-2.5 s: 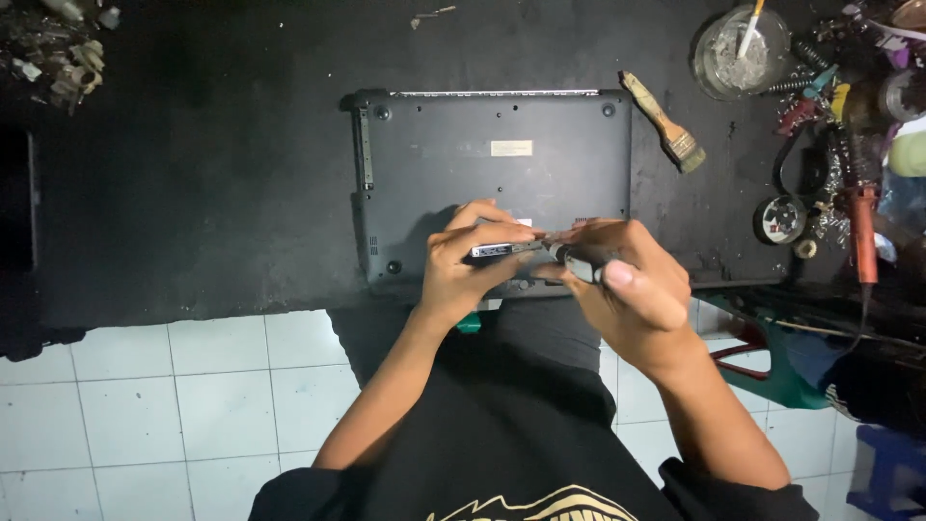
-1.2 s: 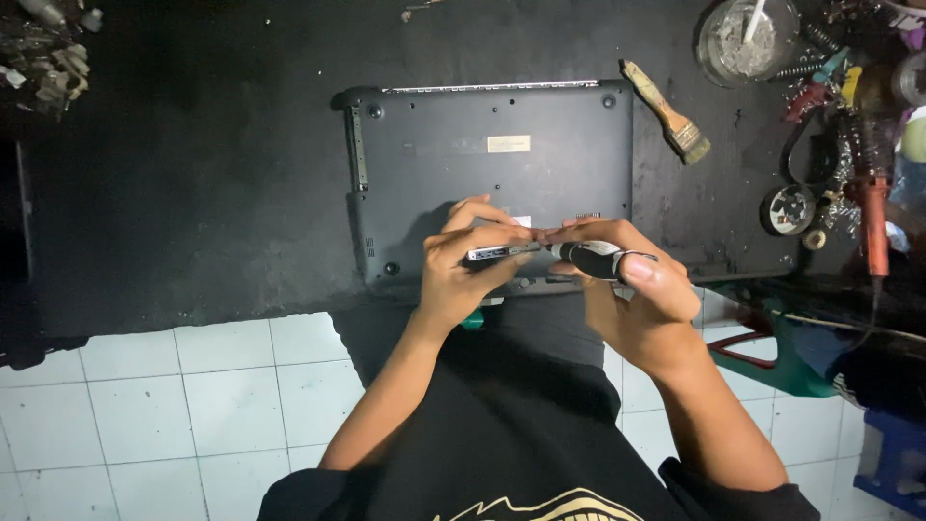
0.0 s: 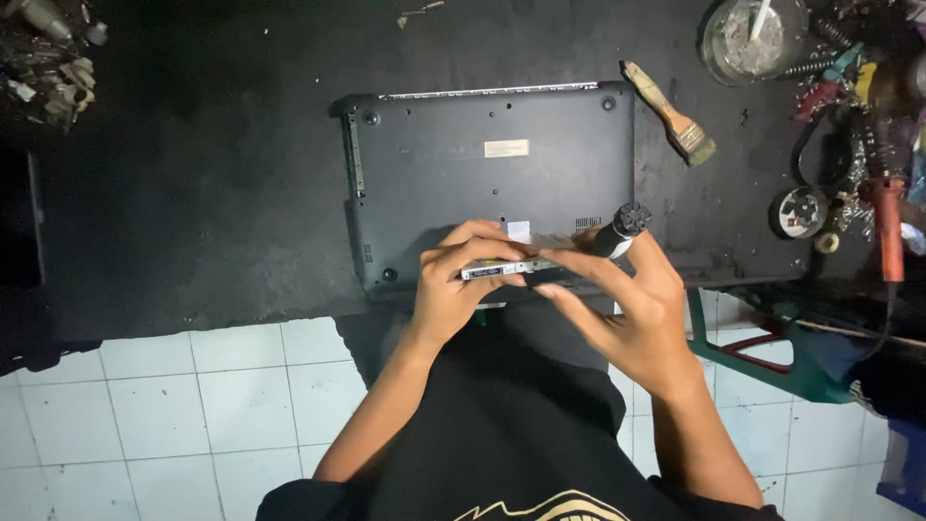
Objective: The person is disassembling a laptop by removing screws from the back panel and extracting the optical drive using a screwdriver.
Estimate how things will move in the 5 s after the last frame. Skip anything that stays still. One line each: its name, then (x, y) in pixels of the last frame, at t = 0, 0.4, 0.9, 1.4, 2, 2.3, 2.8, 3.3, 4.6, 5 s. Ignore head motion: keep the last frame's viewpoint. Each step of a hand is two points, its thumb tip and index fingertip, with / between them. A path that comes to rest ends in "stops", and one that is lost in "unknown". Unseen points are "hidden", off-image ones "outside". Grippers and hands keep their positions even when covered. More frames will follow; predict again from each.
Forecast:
silver optical drive: (518, 266) (517, 271) (515, 269) (515, 271) (517, 272) (516, 271) (500, 235) (259, 43) (280, 79) (280, 79)
black and white screwdriver: (612, 242) (585, 254) (571, 253) (586, 240) (579, 235) (572, 231) (716, 198) (667, 285) stops
black smartphone: (17, 220) (17, 220) (17, 220) (17, 220) (17, 220) (17, 220) (17, 220) (17, 220) (17, 220) outside
left hand: (527, 273)/(518, 257) (527, 272)/(525, 256) (518, 266)/(520, 254) (522, 269)/(522, 257) (522, 264)/(522, 254) (520, 265)/(522, 257) (497, 249)/(491, 232) (228, 51)/(188, 21) (84, 110)/(68, 99) (48, 214)/outside
right hand: (552, 281)/(550, 256) (551, 263)/(536, 267) (544, 262)/(530, 268) (533, 258)/(522, 259) (535, 264)/(529, 259) (534, 266)/(529, 262) (644, 242)/(635, 226) (643, 310)/(638, 275) (629, 301)/(716, 272) (640, 294)/(716, 269)

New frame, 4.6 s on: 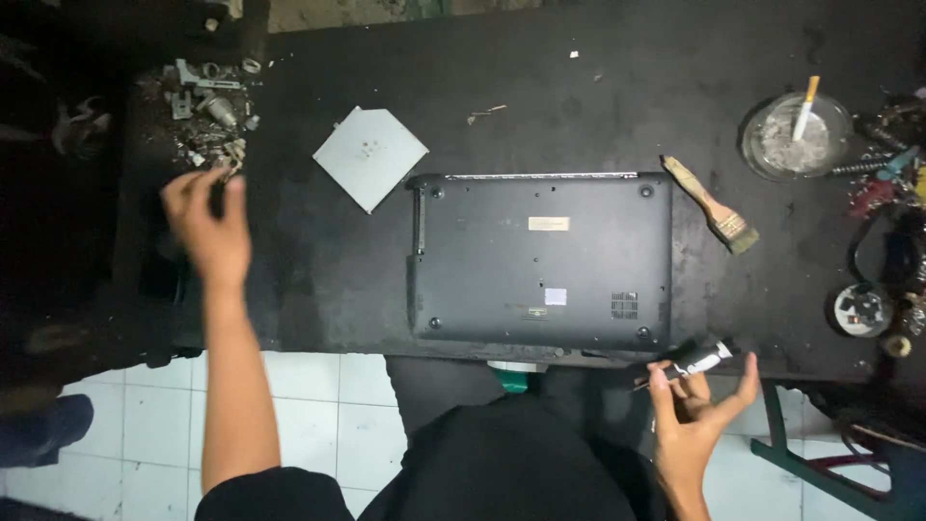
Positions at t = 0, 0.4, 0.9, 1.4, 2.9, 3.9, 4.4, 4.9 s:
black and white screwdriver: (697, 362) (705, 360) (710, 368) (715, 374) (727, 374) (679, 254) stops
black smartphone: (164, 263) (165, 235) (88, 199) (54, 176) (128, 210) (176, 245) stops
left hand: (235, 178)/(227, 170) (193, 248)/(148, 244) (123, 205)/(92, 214) (105, 181)/(35, 194) (158, 224)/(122, 223) (496, 249)/(469, 186) (497, 236)/(468, 182) (494, 234)/(465, 182)
right hand: (660, 377)/(753, 358) (672, 372)/(754, 355) (676, 376)/(759, 363) (687, 375)/(780, 380) (692, 381)/(788, 376) (679, 283)/(712, 246) (632, 194)/(643, 169) (471, 115)/(468, 102)

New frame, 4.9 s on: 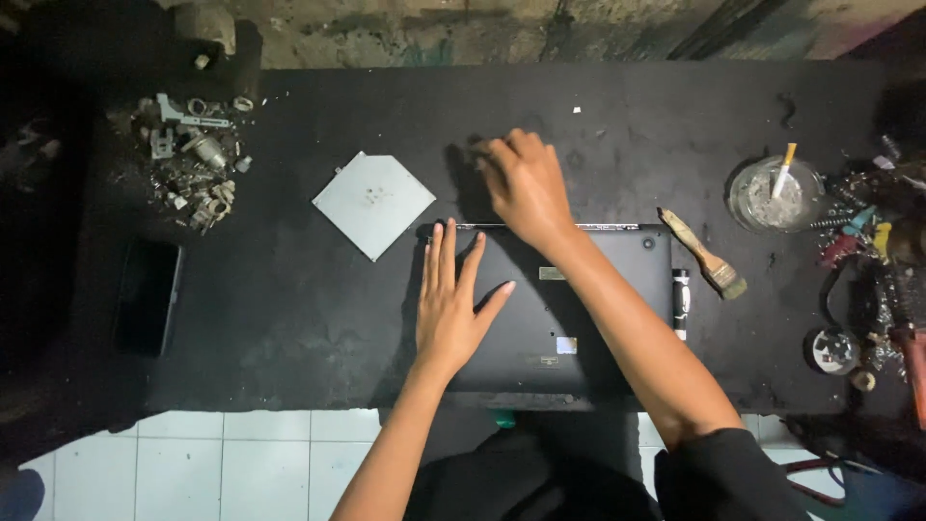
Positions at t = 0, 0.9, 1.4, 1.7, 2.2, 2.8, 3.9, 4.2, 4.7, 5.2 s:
black and white screwdriver: (680, 302) (680, 302) (680, 302) (680, 302) (683, 300) (733, 233) (699, 234) (693, 236) (686, 238) (678, 236)
left hand: (512, 287)/(482, 236) (492, 277)/(492, 247) (502, 275)/(501, 248) (499, 275)/(495, 244) stops
right hand: (487, 168)/(484, 156) (575, 430)/(566, 419) (694, 374)/(737, 349) (685, 319)/(714, 286) (691, 323)/(727, 280) (712, 241)/(793, 225) (672, 235)/(746, 224) (680, 240)/(741, 229) (684, 245)/(731, 232) (662, 239)/(704, 229)

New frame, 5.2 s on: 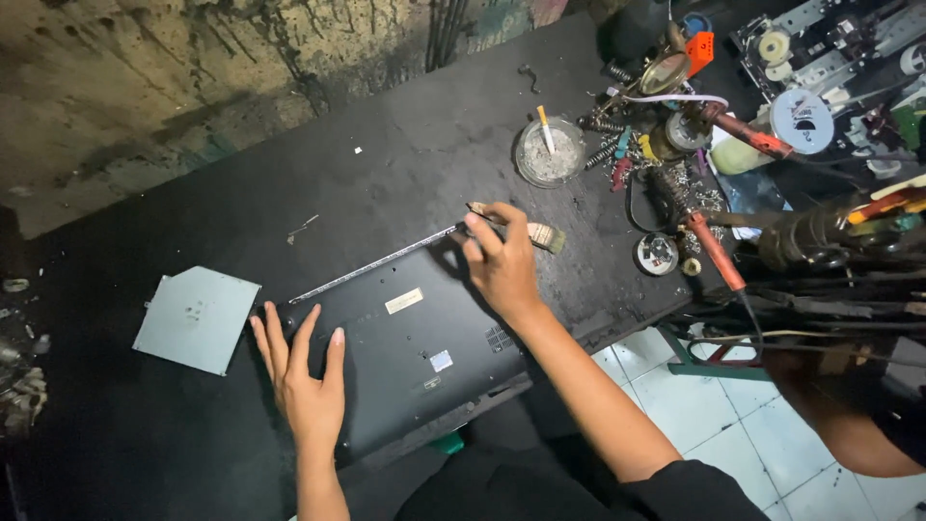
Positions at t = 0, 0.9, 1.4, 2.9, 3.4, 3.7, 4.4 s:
black and white screwdriver: (476, 226) (494, 214) (487, 215) (376, 278) (359, 275) (301, 289) hidden
left hand: (337, 337)/(317, 308) (338, 336)/(319, 307) (339, 334)/(322, 307) (356, 338)/(327, 304) (357, 337)/(273, 309) (357, 344)/(271, 313) (350, 346)/(276, 310)
right hand: (465, 234)/(472, 218) (475, 225)/(507, 198) (472, 227)/(507, 190) (386, 278)/(374, 259) (360, 292)/(375, 240) (314, 304)/(302, 255) (319, 314)/(275, 305)

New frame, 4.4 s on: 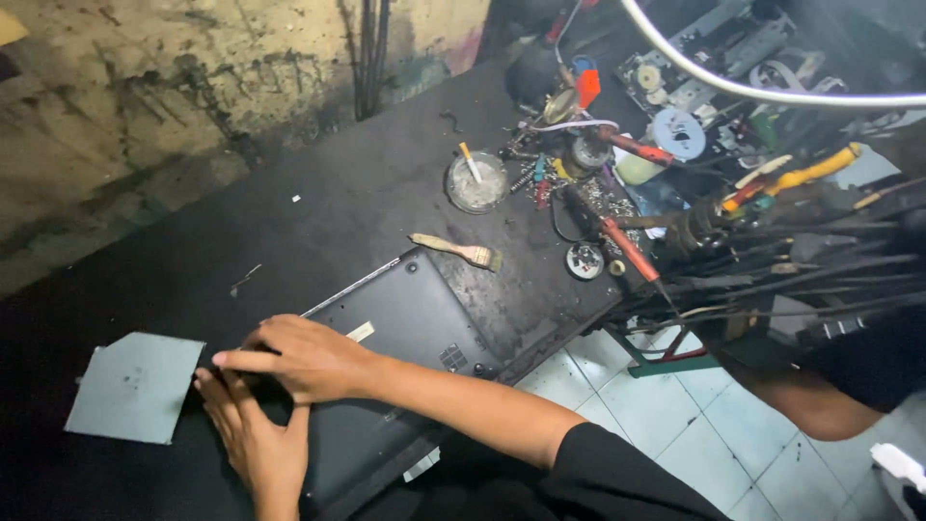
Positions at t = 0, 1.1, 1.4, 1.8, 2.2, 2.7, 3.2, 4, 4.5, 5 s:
black and white screwdriver: hidden (260, 343) (240, 337) (195, 353) (206, 376) hidden hidden (512, 300) (487, 318) (481, 313)
left hand: (304, 393)/(221, 366) (319, 394)/(243, 376) (316, 397)/(239, 382) (309, 401)/(238, 386) (296, 410)/(222, 398) (295, 460)/(217, 386) (295, 459)/(220, 384) (298, 455)/(238, 368) stops
right hand: (268, 365)/(219, 359) (277, 349)/(245, 325) (249, 360)/(242, 311) (208, 371)/(179, 326) (216, 386)/(173, 367) (206, 387)/(156, 376) (202, 385)/(153, 373) (484, 314)/(536, 277) (470, 327)/(496, 296) (465, 330)/(486, 294)

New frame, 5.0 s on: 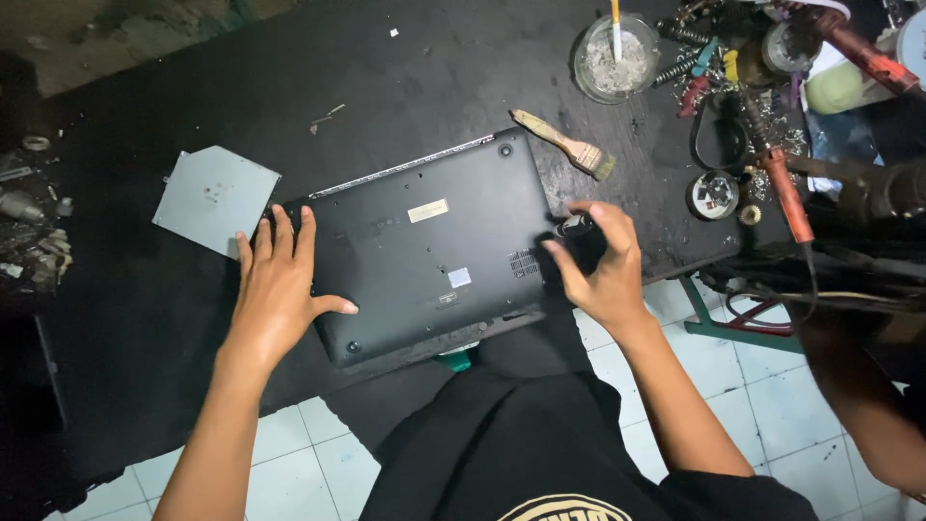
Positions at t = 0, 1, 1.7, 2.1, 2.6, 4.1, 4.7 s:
black and white screwdriver: (574, 224) (577, 242) (578, 240) (574, 239) (576, 232) (633, 268) (591, 287)
right hand: (547, 238)/(591, 204) (550, 240)/(586, 225) (554, 242)/(590, 218) (553, 240)/(583, 220) (551, 237)/(584, 214) (599, 274)/(675, 249) (569, 291)/(615, 276)

